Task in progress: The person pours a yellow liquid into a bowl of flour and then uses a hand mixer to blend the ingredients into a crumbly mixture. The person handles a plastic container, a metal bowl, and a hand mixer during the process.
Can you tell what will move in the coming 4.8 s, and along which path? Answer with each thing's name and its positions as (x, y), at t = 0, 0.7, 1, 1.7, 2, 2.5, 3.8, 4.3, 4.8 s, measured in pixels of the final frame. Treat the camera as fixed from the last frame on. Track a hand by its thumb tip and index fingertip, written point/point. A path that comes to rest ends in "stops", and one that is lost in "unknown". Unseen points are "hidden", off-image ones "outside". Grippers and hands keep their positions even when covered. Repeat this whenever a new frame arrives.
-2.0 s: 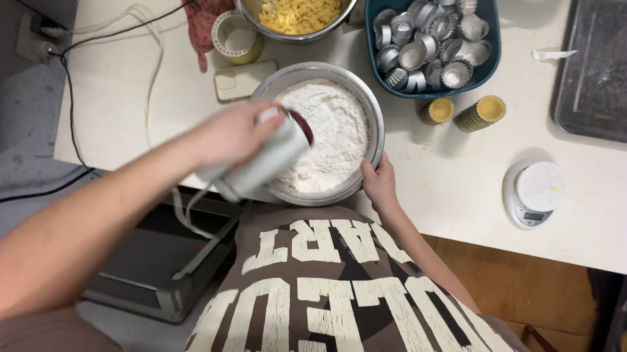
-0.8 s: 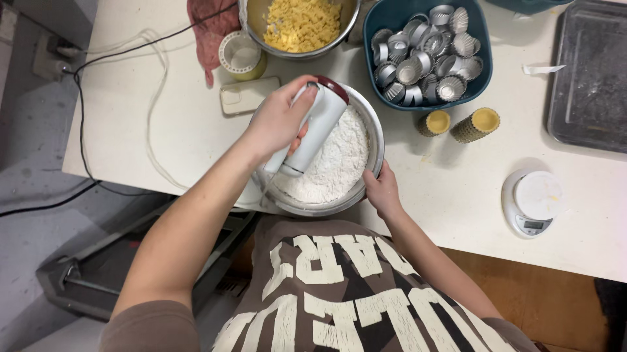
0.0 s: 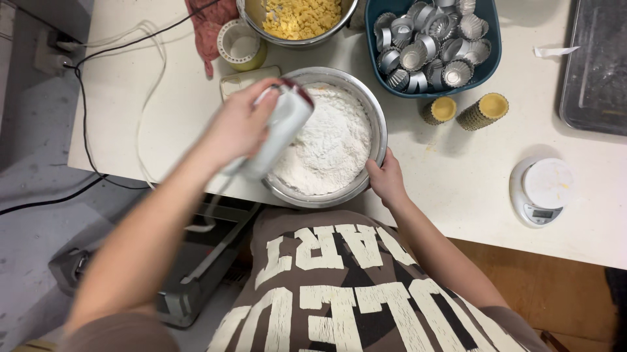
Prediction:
white and maroon hand mixer: (275, 127) (287, 157) (298, 145) (284, 143) (301, 127) (338, 139) (316, 153) (262, 135) (253, 154)
left hand: (275, 98)/(285, 88) (300, 124)/(311, 116) (300, 110)/(308, 101) (290, 129)/(281, 116) (313, 126)/(296, 103) (358, 134)/(346, 114) (331, 147)/(328, 133) (274, 124)/(257, 113) (240, 139)/(256, 111)

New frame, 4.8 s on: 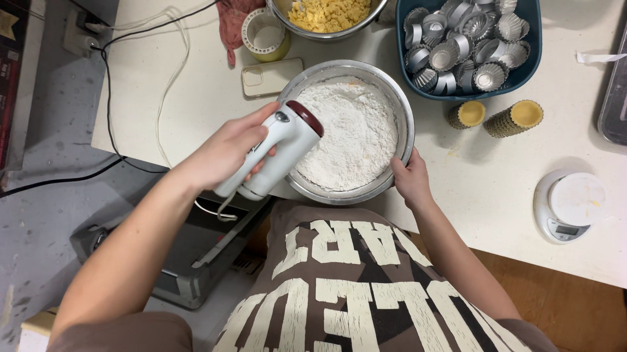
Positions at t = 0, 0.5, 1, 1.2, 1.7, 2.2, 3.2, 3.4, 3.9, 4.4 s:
white and maroon hand mixer: (275, 149) (265, 176) (284, 105) (317, 85) (337, 81) (329, 91) (362, 118) (374, 145) (334, 125) (362, 125)
metal bowl of flour: (344, 132) (339, 135) (341, 140) (339, 144) (337, 144) (336, 144) (337, 137) (339, 137) stops
left hand: (263, 132)/(280, 105) (261, 165)/(265, 140) (289, 71)/(280, 61) (326, 40)/(314, 44) (355, 37)/(342, 45) (347, 49)/(332, 38) (383, 99)/(378, 86) (393, 131)/(389, 113) (346, 108)/(339, 88) (383, 125)/(383, 97)

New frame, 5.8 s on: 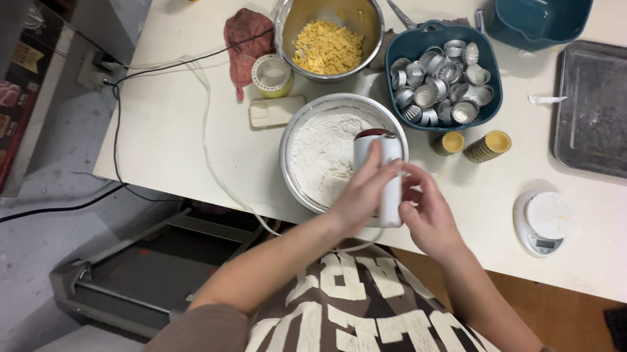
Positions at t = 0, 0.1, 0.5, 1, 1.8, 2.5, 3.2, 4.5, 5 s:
white and maroon hand mixer: (380, 174) (386, 169) (413, 191) (374, 201) (384, 175) (376, 173) (375, 184) (374, 178) (378, 155)
metal bowl of flour: (343, 154) (343, 154) (343, 154) (335, 160) (335, 162) (334, 160) (331, 156) (341, 167) (342, 168)
left hand: (394, 162)/(391, 141) (400, 163)/(394, 144) (277, 146)/(272, 135) (277, 148)/(283, 154) (279, 149)/(282, 157) (278, 149)/(281, 156) (282, 146)/(275, 127) (341, 200)/(330, 130) (338, 202)/(322, 132)
right hand: (400, 204)/(405, 170) (393, 208)/(407, 169) (427, 208)/(437, 195) (383, 215)/(393, 208) (390, 190)/(400, 186) (382, 188)/(389, 179) (387, 197)/(392, 194) (386, 189)/(393, 183) (387, 173)/(395, 164)

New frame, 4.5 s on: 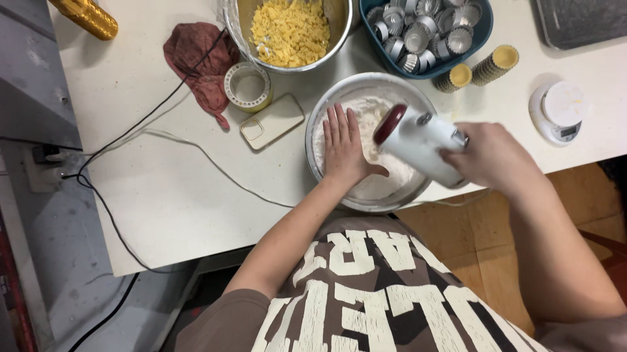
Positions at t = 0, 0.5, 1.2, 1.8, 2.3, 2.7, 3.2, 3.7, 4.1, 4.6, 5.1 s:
white and maroon hand mixer: (421, 143) (417, 118) (422, 159) (434, 145) (436, 146) (406, 126) (391, 163) (411, 133) (432, 141) (443, 148) (437, 137)
metal bowl of flour: (372, 142) (375, 143) (377, 139) (364, 131) (367, 132) (369, 133) (372, 134) (369, 132) (368, 134) (365, 141) (370, 141)
left hand: (387, 174)/(346, 109) (386, 179)/(340, 116) (381, 197)/(349, 128) (379, 190)/(341, 127) (382, 188)/(339, 129) (374, 175)/(335, 131) (320, 148)/(286, 127) (319, 155)/(299, 133) (304, 151)/(324, 148) (299, 145)/(319, 155) (302, 146)/(319, 153)
right hand: (441, 150)/(444, 140) (436, 133)/(439, 120) (447, 170)/(446, 161) (454, 149)/(456, 140) (463, 161)/(462, 153) (427, 140)/(432, 135) (411, 177)/(413, 170) (426, 154)/(432, 143) (458, 154)/(462, 142) (462, 166)/(469, 159) (453, 154)/(458, 147)

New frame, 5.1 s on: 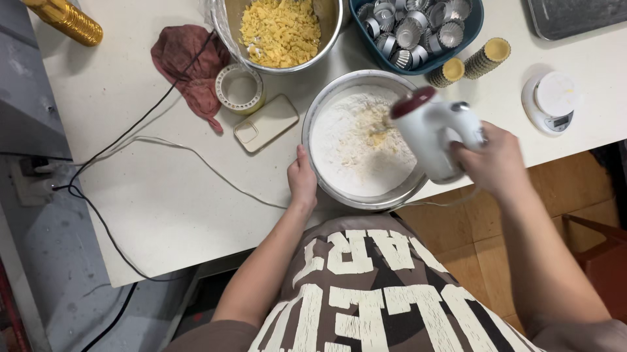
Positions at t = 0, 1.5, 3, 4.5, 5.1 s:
white and maroon hand mixer: (436, 132) (385, 152) (409, 136) (414, 123) (402, 167)
metal bowl of flour: (368, 139) (374, 131) (358, 126) (365, 133) (363, 125)
left hand: (300, 148)/(318, 153) (313, 151)/(316, 157) (294, 152)/(305, 149) stops
right hand: (453, 149)/(458, 141) (414, 165)/(414, 153) (435, 136)/(439, 136) (437, 132)/(445, 127) (430, 181)/(431, 175)

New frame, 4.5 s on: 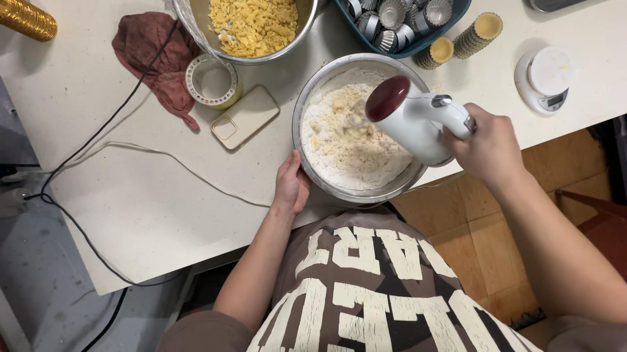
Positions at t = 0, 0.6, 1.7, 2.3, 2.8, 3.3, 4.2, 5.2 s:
white and maroon hand mixer: (418, 119) (406, 167) (454, 169) (420, 128) (441, 149) (449, 172) (402, 159) (426, 82)
metal bowl of flour: (364, 128) (362, 119) (366, 118) (366, 114) (367, 116) (366, 117) (368, 116) (370, 122)
right hand: (443, 130)/(451, 123) (436, 182)/(436, 176) (485, 187)/(488, 174) (447, 146)/(449, 139) (465, 168)/(469, 159) (470, 194)/(475, 191) (425, 182)/(423, 174) (452, 91)/(461, 81)

